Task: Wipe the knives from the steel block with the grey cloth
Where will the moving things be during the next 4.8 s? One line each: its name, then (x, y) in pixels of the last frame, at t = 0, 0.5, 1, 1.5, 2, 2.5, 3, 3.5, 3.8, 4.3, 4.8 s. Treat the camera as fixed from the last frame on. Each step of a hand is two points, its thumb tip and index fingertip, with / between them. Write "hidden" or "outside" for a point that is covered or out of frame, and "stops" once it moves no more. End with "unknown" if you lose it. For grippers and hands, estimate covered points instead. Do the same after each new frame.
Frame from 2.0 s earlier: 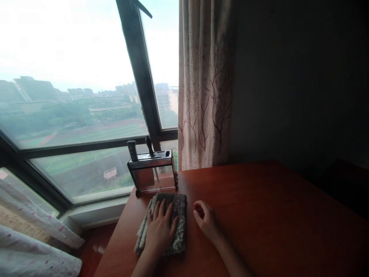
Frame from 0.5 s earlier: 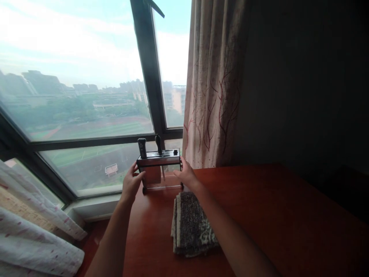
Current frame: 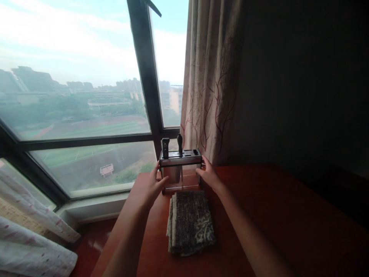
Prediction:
grey patterned cloth: (191, 222) (191, 222) (193, 222) (193, 222) (193, 221) (193, 221) (193, 221) (194, 221) (195, 221) (193, 219) (195, 212)
steel knife block: (180, 171) (189, 169) (190, 170) (190, 170) (190, 170) (190, 168) stops
left hand: (168, 176)/(161, 162) (176, 176)/(170, 165) (175, 210)/(176, 200) (176, 212)/(177, 202) (174, 192)/(168, 180) (179, 185)/(173, 170) (177, 205)/(176, 197) (177, 210)/(176, 199) (177, 210)/(177, 199) (177, 205)/(177, 197) (178, 148)/(170, 140)
right hand: (197, 169)/(200, 154) (208, 174)/(211, 161) (205, 205)/(206, 200) (200, 207)/(197, 204) (207, 189)/(210, 177) (202, 183)/(207, 167) (206, 202)/(207, 198) (206, 213)/(205, 195) (203, 209)/(202, 201) (202, 209)/(196, 206) (207, 207)/(199, 206)

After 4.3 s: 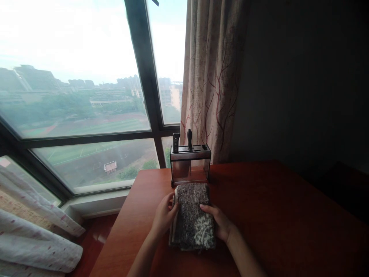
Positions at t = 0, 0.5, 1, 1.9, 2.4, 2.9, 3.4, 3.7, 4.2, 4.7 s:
grey patterned cloth: (193, 216) (195, 210) (194, 210) (194, 210) (194, 210) (197, 211) (200, 213) (204, 213) (212, 209) (211, 209)
black-handled cleaver: (180, 159) (180, 159) (181, 157) (178, 123) (174, 137) (180, 173) (187, 190) (190, 193) (197, 197) (193, 198)
left hand: (177, 203)/(177, 195) (178, 145)/(170, 137) (182, 136)/(180, 138) (166, 92)/(165, 96) (150, 113)/(151, 116) (148, 153)/(150, 157) (157, 182)/(157, 186) (160, 188)/(161, 186) (173, 202)/(178, 202) (172, 203)/(176, 203)
right hand: (202, 207)/(196, 204) (208, 204)/(200, 203) (206, 206)/(200, 208) (205, 207)/(199, 206) (206, 207)/(199, 206) (210, 204)/(201, 202) (212, 201)/(203, 197) (216, 199)/(205, 198) (223, 197)/(215, 192) (222, 197)/(212, 193)

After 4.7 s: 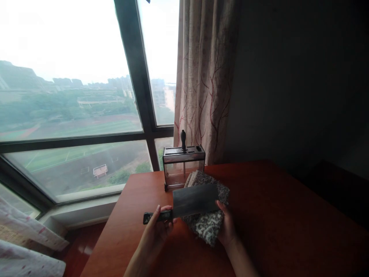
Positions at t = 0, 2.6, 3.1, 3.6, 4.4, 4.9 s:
grey patterned cloth: (206, 213) (203, 220) (197, 227) (200, 221) (195, 227) (200, 226)
black-handled cleaver: (187, 202) (195, 213) (199, 217) (184, 200) (194, 207) (187, 200)
left hand: (165, 209)/(169, 209) (166, 208)/(168, 211) (171, 210)/(172, 213) (160, 207)/(160, 207) (166, 207)/(171, 212) (160, 207)/(164, 209)
right hand: (217, 200)/(207, 196) (221, 207)/(213, 210) (212, 216)/(211, 217) (212, 203)/(201, 204) (208, 214)/(205, 209) (213, 206)/(204, 206)

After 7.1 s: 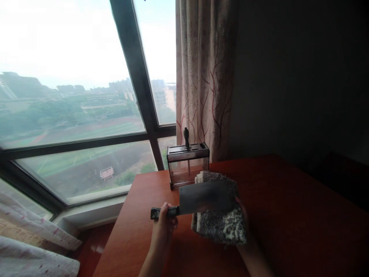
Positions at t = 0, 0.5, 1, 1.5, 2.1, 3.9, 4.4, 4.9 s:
grey patterned cloth: (219, 213) (216, 215) (213, 217) (220, 209) (224, 206) (229, 194) (195, 210) (214, 197)
black-handled cleaver: (198, 199) (204, 205) (200, 201) (193, 198) (196, 199) (188, 192) (169, 216) (184, 196)
left hand: (166, 203)/(171, 209) (173, 204)/(177, 210) (170, 203)/(177, 203) (167, 202)/(172, 199) (175, 208)/(179, 201) (170, 205)/(173, 199) (174, 208)/(177, 199) (171, 207)/(176, 200)

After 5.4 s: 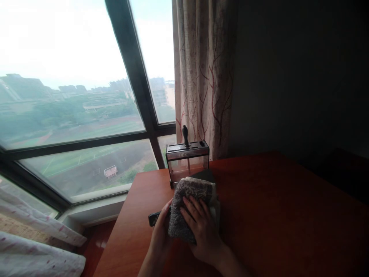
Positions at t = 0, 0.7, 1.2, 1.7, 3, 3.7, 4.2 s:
grey patterned cloth: (193, 208) (220, 194) (195, 209) (218, 196) (194, 198) (213, 189) (198, 196)
black-handled cleaver: (161, 216) (186, 195) (163, 217) (187, 197) (161, 216) (185, 196) (162, 216)
right hand: (191, 234)/(180, 209) (211, 203)/(214, 185) (194, 229)/(184, 205) (210, 208)/(208, 187) (188, 217)/(177, 193) (207, 198)/(202, 178) (191, 211)/(181, 190)

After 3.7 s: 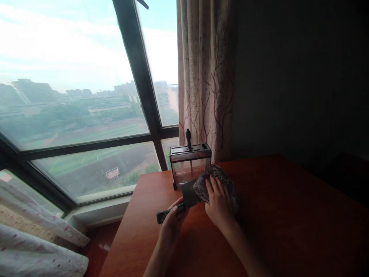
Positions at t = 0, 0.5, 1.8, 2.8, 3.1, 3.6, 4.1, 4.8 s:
grey patterned cloth: (216, 190) (201, 197) (219, 194) (200, 205) (204, 196) (227, 197) (230, 207) (228, 209)
black-handled cleaver: (189, 196) (166, 215) (192, 198) (166, 217) (177, 211) (196, 197) (193, 193) (190, 189)
right hand: (209, 199)/(205, 179) (194, 211)/(185, 190) (214, 197)/(208, 177) (196, 225)/(186, 199) (202, 214)/(193, 191) (228, 188)/(224, 185) (229, 195)/(226, 193) (230, 196)/(224, 201)

